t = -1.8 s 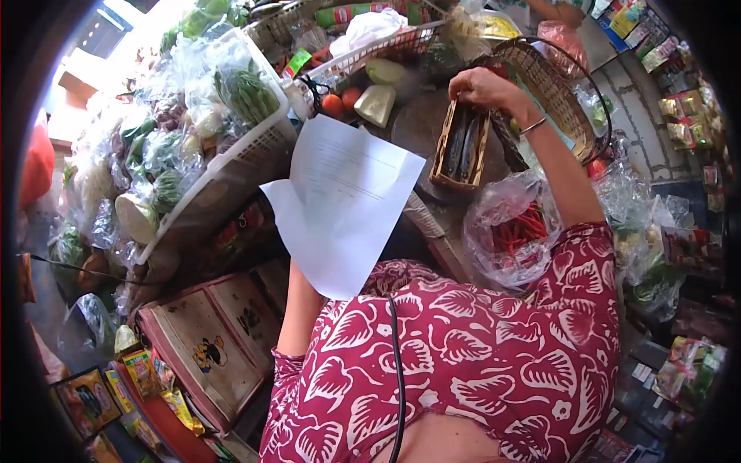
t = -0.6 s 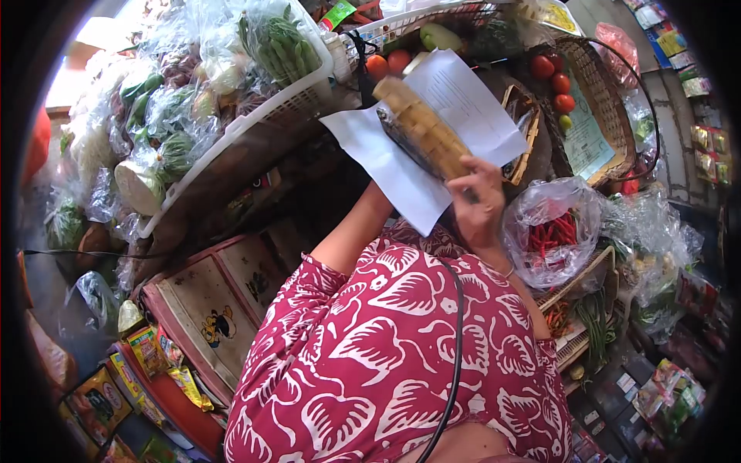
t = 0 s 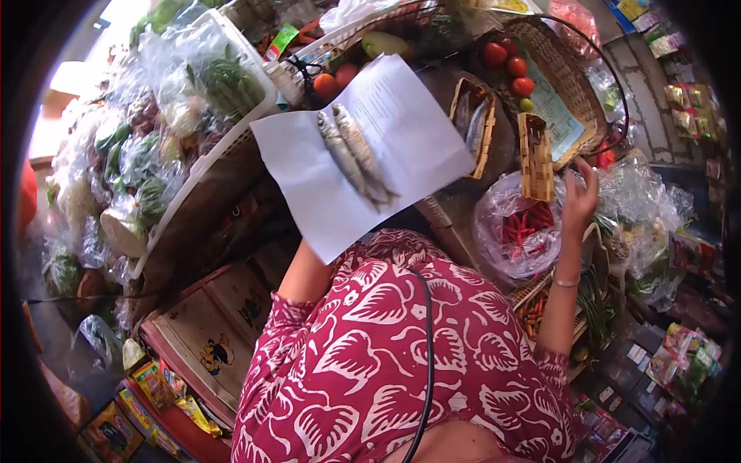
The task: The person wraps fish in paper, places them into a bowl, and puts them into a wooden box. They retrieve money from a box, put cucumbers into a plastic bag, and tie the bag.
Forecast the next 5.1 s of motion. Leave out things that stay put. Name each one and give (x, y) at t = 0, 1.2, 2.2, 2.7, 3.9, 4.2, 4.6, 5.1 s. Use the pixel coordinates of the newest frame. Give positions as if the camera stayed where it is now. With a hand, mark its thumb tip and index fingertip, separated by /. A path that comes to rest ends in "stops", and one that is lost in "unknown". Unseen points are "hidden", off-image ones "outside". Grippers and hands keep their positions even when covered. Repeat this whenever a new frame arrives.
white paper sheet: hidden hidden hidden hidden (464, 80) (477, 76) (471, 90) (478, 119)
small woven bamboo box: (472, 125) (439, 96) (552, 143) stops
right hand: (571, 168)/(578, 158) (467, 156)/(472, 129) (491, 104)/(498, 81) (449, 172)/(449, 122) (490, 104)/(499, 72) (463, 101)/(467, 70) (458, 94)/(453, 79) (546, 59)/(534, 29)

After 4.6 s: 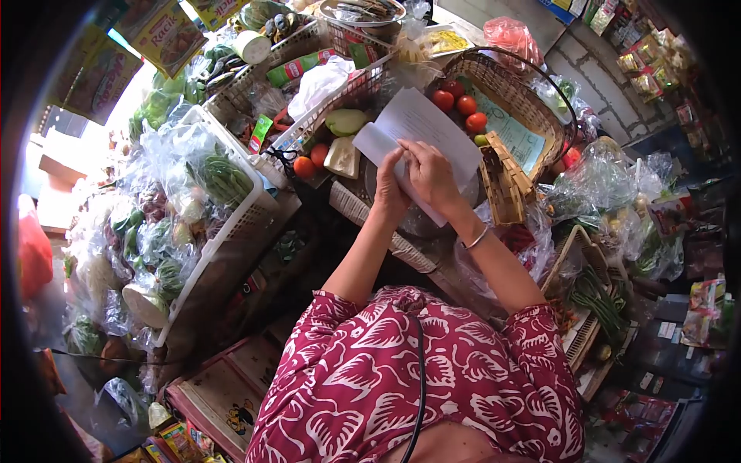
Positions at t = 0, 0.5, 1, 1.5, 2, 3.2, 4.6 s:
white paper sheet: (419, 145) (432, 169) (433, 168) (402, 147) (429, 177) (414, 176) (387, 136)
left hand: (394, 145)/(410, 141) (400, 156)/(414, 152) (401, 148)/(408, 143) (386, 141)/(408, 142) (414, 157)/(427, 155) (414, 165)/(422, 159) (379, 167)/(371, 133)
right hand: (408, 152)/(401, 140) (467, 96)/(456, 70) (468, 159)/(443, 128) (418, 183)/(412, 153) (447, 177)/(440, 148) (457, 152)/(442, 153) (391, 15)/(385, 20)

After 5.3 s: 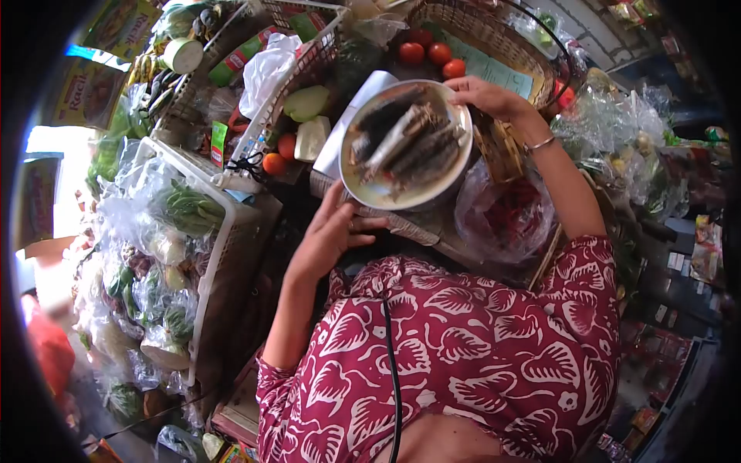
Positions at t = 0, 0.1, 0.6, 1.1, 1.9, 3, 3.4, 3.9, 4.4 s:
small woven bamboo box: (493, 111) (493, 111) (497, 116) (529, 94) (333, 206) (371, 201) (338, 217) (355, 208) (359, 207)
round white bowl: (406, 145) (414, 168) (424, 181) stops
pale silver fish: (396, 141) (407, 165) (422, 183) (428, 181) (428, 181) (349, 215) (329, 229) (350, 218) (354, 217)
gray-brown fish: (386, 113) (397, 133) (403, 153) (406, 154) (406, 154) (406, 167) (405, 171) (428, 95) (493, 129)
left hand: (350, 199)/(351, 172) (371, 220)/(371, 199) (399, 231)/(393, 216) (378, 216)/(385, 207) (321, 240)/(311, 208) (360, 238)/(348, 197) (329, 250)/(318, 219) (350, 242)/(339, 208) (353, 239)/(337, 204)
right hand: (448, 100)/(434, 98) (451, 119)/(437, 117) (509, 117)/(518, 100) (565, 116)/(561, 108) (445, 150)/(460, 146) (352, 194)/(347, 155) (416, 157)/(394, 150) (453, 109)/(445, 94) (492, 122)/(494, 111)

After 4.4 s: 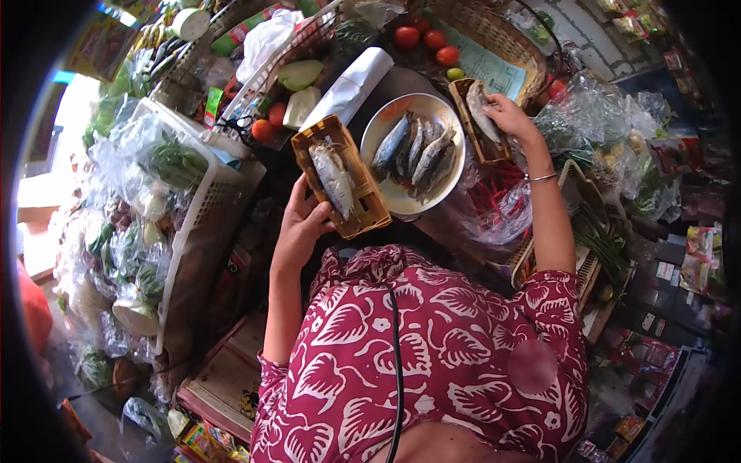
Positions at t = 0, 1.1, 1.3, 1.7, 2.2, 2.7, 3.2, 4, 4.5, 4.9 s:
small woven bamboo box: (479, 122) (479, 122) (479, 122) (479, 122) (479, 122) (479, 122) (479, 122) (481, 116) (437, 118) (432, 119)
small woven bamboo box: (340, 176) (319, 190) (319, 188) (336, 186) (356, 172) (336, 181) (366, 173) (418, 161) (416, 163) (413, 164)
round white bowl: (412, 154) (412, 154) (412, 154) (412, 154) (412, 154) (412, 154) (415, 149) (413, 158) (410, 169) (409, 169)
pale silver fish: (333, 179) (313, 194) (313, 192) (329, 188) (349, 176) (329, 184) (357, 175) (413, 168) (411, 171) (407, 171)
blue-gray fish: (391, 144) (382, 160) (382, 159) (401, 84) (481, 118) (464, 104) (470, 109) (476, 115) (427, 116) (424, 106)
left hand: (329, 198)/(318, 165) (309, 213)/(292, 180) (308, 210)/(293, 178) (321, 205)/(307, 172) (341, 192)/(330, 160) (322, 201)/(311, 166) (359, 195)/(331, 163) (377, 205)/(353, 180) (391, 204)/(379, 177) (388, 198)/(377, 175)
right hand: (481, 104)/(484, 96) (394, 160)/(376, 149) (393, 158)/(377, 146) (416, 69)/(404, 62) (477, 103)/(482, 96) (439, 151)/(416, 137) (439, 107)/(428, 87) (499, 107)/(500, 100) (449, 98)/(445, 85) (444, 97)/(432, 88)

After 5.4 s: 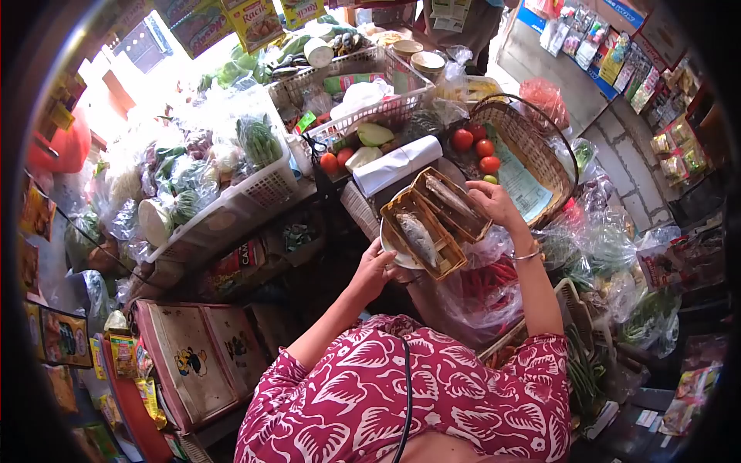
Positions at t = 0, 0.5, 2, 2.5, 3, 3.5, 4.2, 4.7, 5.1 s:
small woven bamboo box: (453, 204) (421, 82) (414, 29) stops
small woven bamboo box: (423, 234) (395, 118) (425, 50) stops
round white bowl: (417, 231) (388, 119) (420, 56) stops
pale silver fish: (417, 237) (387, 119) (425, 48) stops
blue-gray fish: (449, 197) hidden hidden (405, 28) (405, 28) (405, 28) hidden hidden hidden
left hand: (395, 248)/(397, 232) (362, 135)/(366, 120) (391, 17)/(391, 21) (385, 28)/(386, 28) (382, 28)/(382, 31) (371, 37)/(374, 28) (626, 325)/(666, 252) (446, 221)/(451, 197) (440, 224)/(445, 199)
right hand: (472, 190)/(468, 182) (527, 197)/(523, 187) (482, 117)/(479, 117) (460, 49)/(461, 53) (463, 42)/(464, 43) (457, 189)/(462, 173) (440, 212)/(454, 189) (507, 163)/(504, 158) (495, 125)/(498, 126)

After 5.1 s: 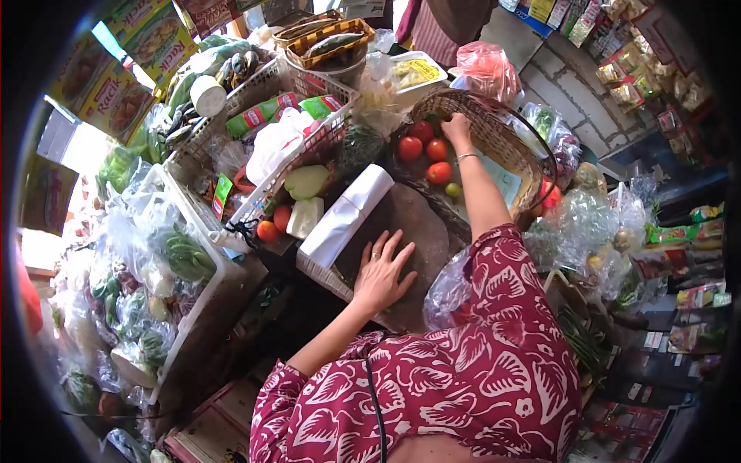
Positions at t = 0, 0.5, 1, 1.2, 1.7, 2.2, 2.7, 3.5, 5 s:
small green vegetable scrap: (440, 117) (475, 129) hidden hidden hidden hidden hidden hidden hidden
left hand: (414, 272)/(412, 242) (413, 271)/(414, 241) (415, 276)/(422, 251) (438, 275)/(433, 241) (436, 301)/(442, 282) (397, 310)/(394, 282) (388, 316)/(388, 295) (253, 218)/(238, 190) (255, 215)/(245, 193)
right hand: (440, 114)/(443, 113) (479, 127)/(475, 123) (627, 381)/(630, 372) (651, 409)/(658, 404) (542, 255)/(544, 249) (524, 278)/(519, 282) (405, 241)/(404, 223) (397, 241)/(417, 208) outside

